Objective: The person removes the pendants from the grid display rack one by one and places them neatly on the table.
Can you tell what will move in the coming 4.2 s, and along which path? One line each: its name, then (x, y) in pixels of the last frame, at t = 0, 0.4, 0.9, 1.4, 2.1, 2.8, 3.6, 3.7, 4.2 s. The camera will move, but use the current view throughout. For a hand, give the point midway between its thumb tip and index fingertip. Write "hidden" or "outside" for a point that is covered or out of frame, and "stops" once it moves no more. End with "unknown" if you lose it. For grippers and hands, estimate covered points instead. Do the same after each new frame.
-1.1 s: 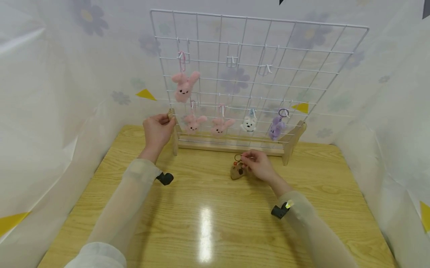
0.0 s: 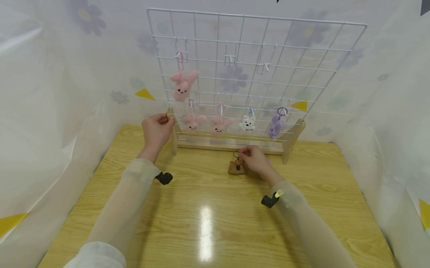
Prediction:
right hand: (241, 154) (240, 154) (241, 151) (239, 149) (230, 144) (223, 131) (215, 107) (214, 105) (206, 89)

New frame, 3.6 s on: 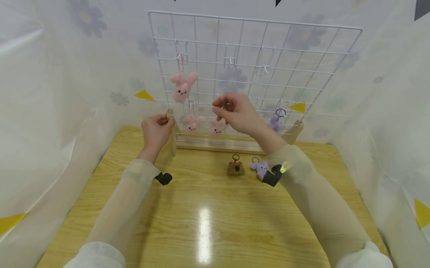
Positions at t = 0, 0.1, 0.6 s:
right hand: (215, 109) (214, 106) (206, 90)

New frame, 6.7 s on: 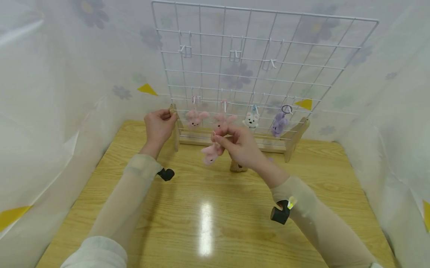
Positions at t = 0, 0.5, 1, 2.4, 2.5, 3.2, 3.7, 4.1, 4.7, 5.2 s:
pink bunny plush keychain: (211, 154) (216, 160) (218, 165) (218, 167) (218, 167) (215, 164) stops
right hand: (217, 139) (220, 147) (223, 153) (222, 153) (222, 152) (219, 147) (218, 148) (220, 148) (232, 144) (254, 138)

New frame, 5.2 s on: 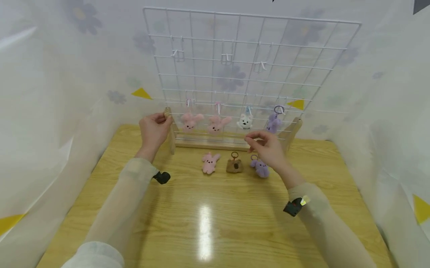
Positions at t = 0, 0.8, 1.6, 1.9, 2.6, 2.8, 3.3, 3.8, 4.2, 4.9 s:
purple bunny plush keychain: (273, 124) (273, 124) (273, 126) (273, 125) (274, 125) (276, 127) (276, 130) (275, 134) (271, 135) (251, 145)
right hand: (248, 139) (283, 125) (283, 112) (283, 112) (287, 112) (287, 113) (289, 117) (288, 120) (284, 123) (263, 132)

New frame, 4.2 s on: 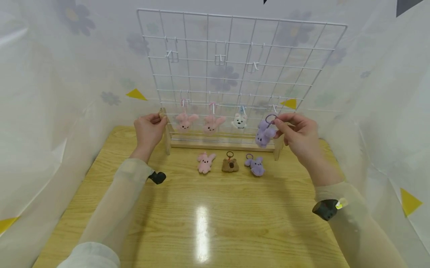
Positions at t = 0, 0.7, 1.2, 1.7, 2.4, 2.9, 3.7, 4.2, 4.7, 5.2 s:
purple bunny plush keychain: (264, 134) (245, 144) (234, 150) (225, 156) (213, 160) (205, 165) (195, 171) (187, 175) (182, 174) (184, 169)
right hand: (276, 122) (257, 131) (243, 136) (232, 142) (219, 148) (211, 153) (197, 160) (190, 164) (184, 162) (187, 156)

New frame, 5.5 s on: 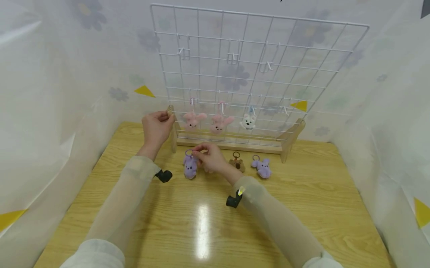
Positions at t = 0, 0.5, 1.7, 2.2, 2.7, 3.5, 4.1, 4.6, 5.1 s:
right hand: (194, 153) (195, 152) (201, 147) (209, 144) (224, 140) (252, 122) (254, 114) stops

